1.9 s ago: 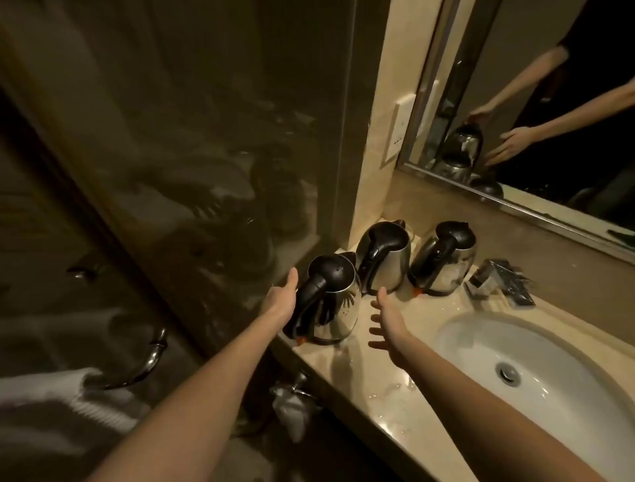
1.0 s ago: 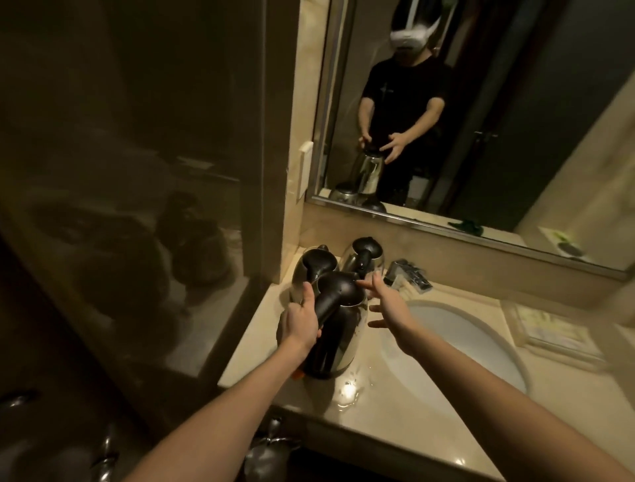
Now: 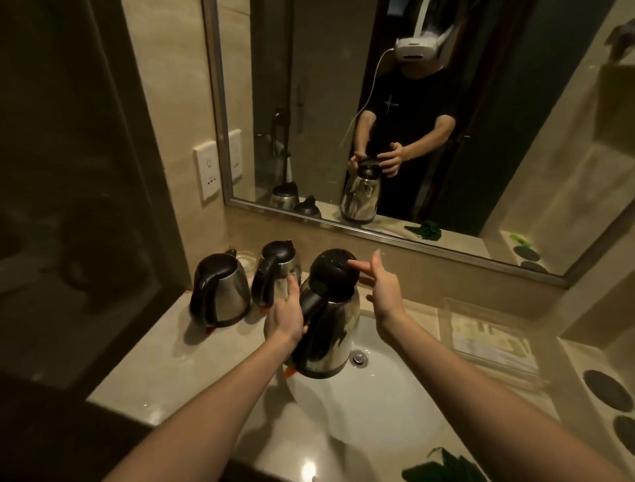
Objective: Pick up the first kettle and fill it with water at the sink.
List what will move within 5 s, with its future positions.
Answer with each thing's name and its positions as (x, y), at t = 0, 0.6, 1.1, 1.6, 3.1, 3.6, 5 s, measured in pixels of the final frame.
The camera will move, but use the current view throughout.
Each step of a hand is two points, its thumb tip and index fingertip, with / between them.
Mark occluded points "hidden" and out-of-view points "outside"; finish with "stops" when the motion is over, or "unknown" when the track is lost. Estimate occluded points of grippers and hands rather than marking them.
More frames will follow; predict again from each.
shiny steel kettle with black lid: (325, 320) (337, 318) (337, 339) (334, 338) (333, 331) stops
left hand: (291, 276)/(307, 312) (304, 278)/(314, 313) (302, 304)/(318, 337) (301, 302)/(313, 322) (298, 298)/(311, 327) (300, 297)/(316, 321) (299, 294)/(313, 318)
right hand: (377, 254)/(346, 265) (391, 268)/(369, 279) (371, 283)/(348, 301) (361, 290)/(344, 304) (354, 269)/(341, 278) (355, 277)/(342, 297) (353, 282)/(336, 302)

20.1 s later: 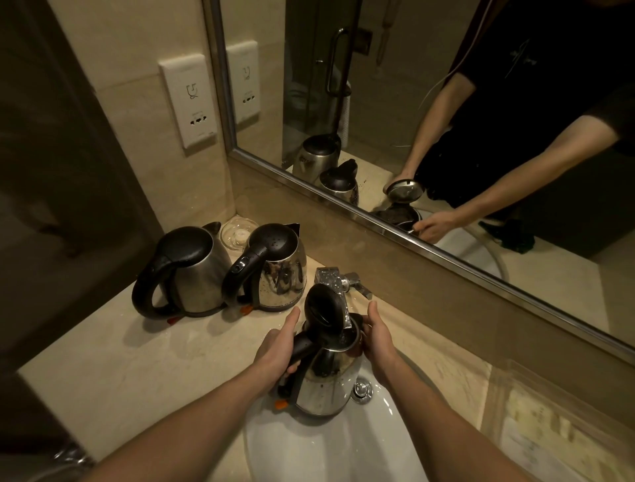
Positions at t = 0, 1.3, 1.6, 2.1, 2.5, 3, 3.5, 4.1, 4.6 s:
right hand: (372, 300)/(343, 320) (372, 300)/(349, 320) (370, 299)/(347, 320) (370, 299)/(346, 320) (371, 298)/(345, 321) (371, 298)/(351, 318) (371, 296)/(362, 304) (374, 292)/(369, 297) (374, 290)/(369, 295)

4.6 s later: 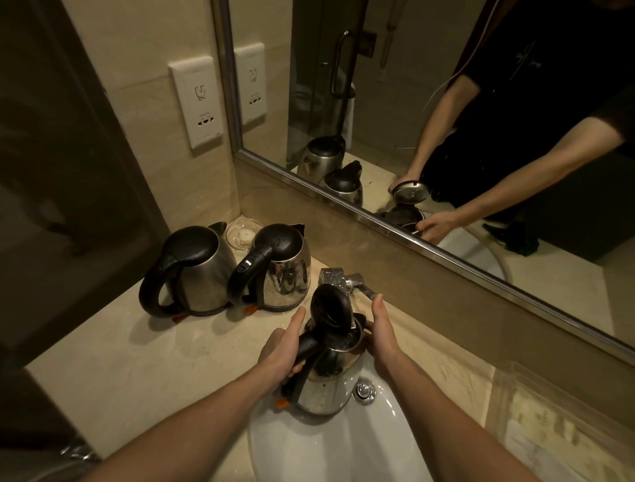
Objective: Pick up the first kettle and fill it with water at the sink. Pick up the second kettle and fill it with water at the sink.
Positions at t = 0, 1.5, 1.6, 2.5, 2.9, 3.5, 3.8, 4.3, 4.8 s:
shiny steel kettle with black lid: (327, 365) (306, 412) (299, 413) (70, 406) (31, 368) (23, 357) (13, 356) stops
left hand: (301, 308)/(301, 351) (276, 344)/(282, 384) (265, 342)/(270, 383) outside/(49, 384) outside/(12, 358) outside outside (127, 243)/(148, 276) (158, 248)/(169, 277)
right hand: (378, 291)/(373, 296) (345, 331)/(376, 319) (343, 336)/(371, 322) (121, 291)/(135, 299) (79, 264)/(110, 275) (84, 262)/(112, 271) (149, 258)/(153, 270) (234, 247)/(229, 262) (229, 242)/(221, 258)

